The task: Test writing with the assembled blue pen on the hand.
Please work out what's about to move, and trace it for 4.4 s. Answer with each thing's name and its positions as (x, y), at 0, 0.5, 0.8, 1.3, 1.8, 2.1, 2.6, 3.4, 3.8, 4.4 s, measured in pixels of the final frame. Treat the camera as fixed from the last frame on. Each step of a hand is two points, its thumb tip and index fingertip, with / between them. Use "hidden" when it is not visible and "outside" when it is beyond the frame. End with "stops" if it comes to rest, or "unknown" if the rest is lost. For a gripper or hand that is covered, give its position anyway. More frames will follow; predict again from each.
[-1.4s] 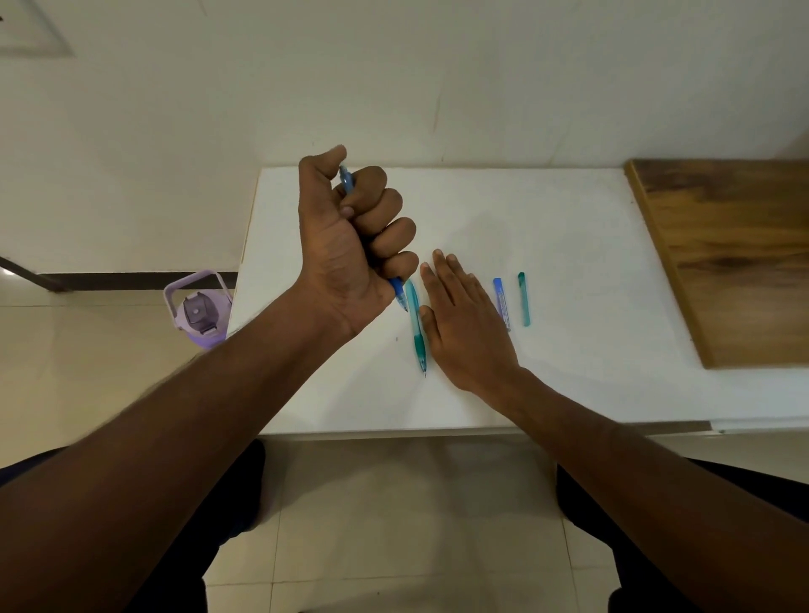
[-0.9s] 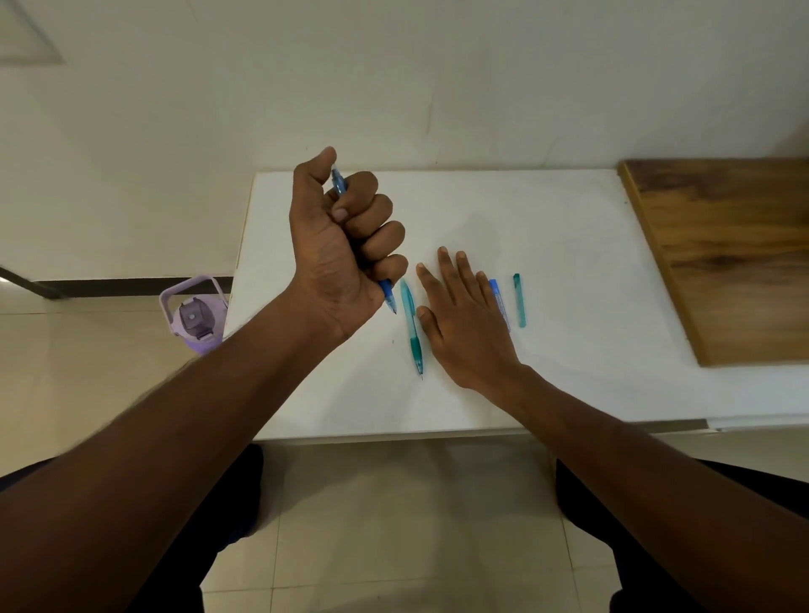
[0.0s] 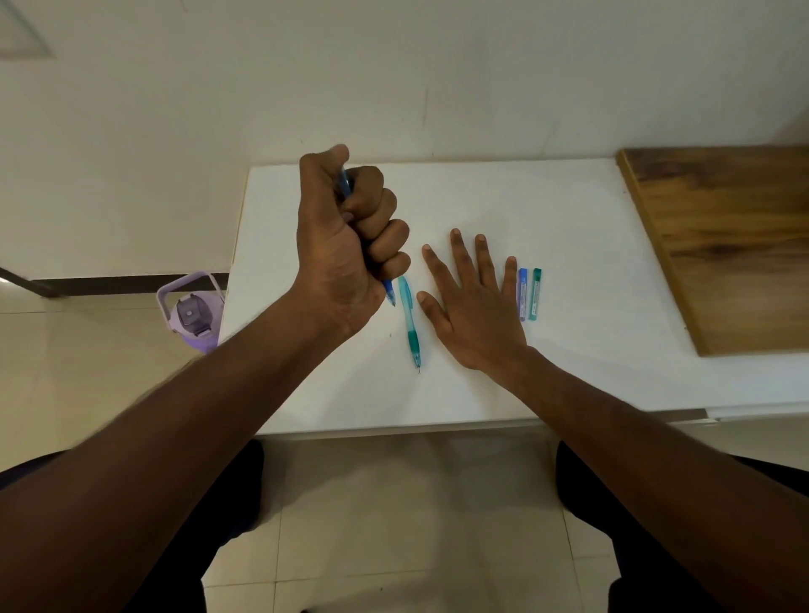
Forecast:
blue pen: (368, 238) (369, 240) (368, 239) (365, 242) (362, 240) (365, 246) (363, 247) (332, 229) (329, 227) (392, 245)
left hand: (344, 156)/(349, 224) (350, 157)/(352, 227) (348, 158)/(350, 228) (350, 167)/(341, 232) (344, 155)/(338, 229) (354, 165)/(349, 230) (351, 169)/(341, 229) (292, 147)/(301, 213) (277, 150)/(300, 214) (366, 166)/(395, 202)
right hand: (417, 293)/(434, 243) (417, 294)/(435, 244) (417, 293)/(435, 243) (417, 294)/(435, 243) (418, 293)/(434, 244) (418, 294)/(434, 244) (419, 291)/(434, 245) (435, 288)/(379, 289) (432, 287)/(374, 295) (431, 233)/(421, 244)

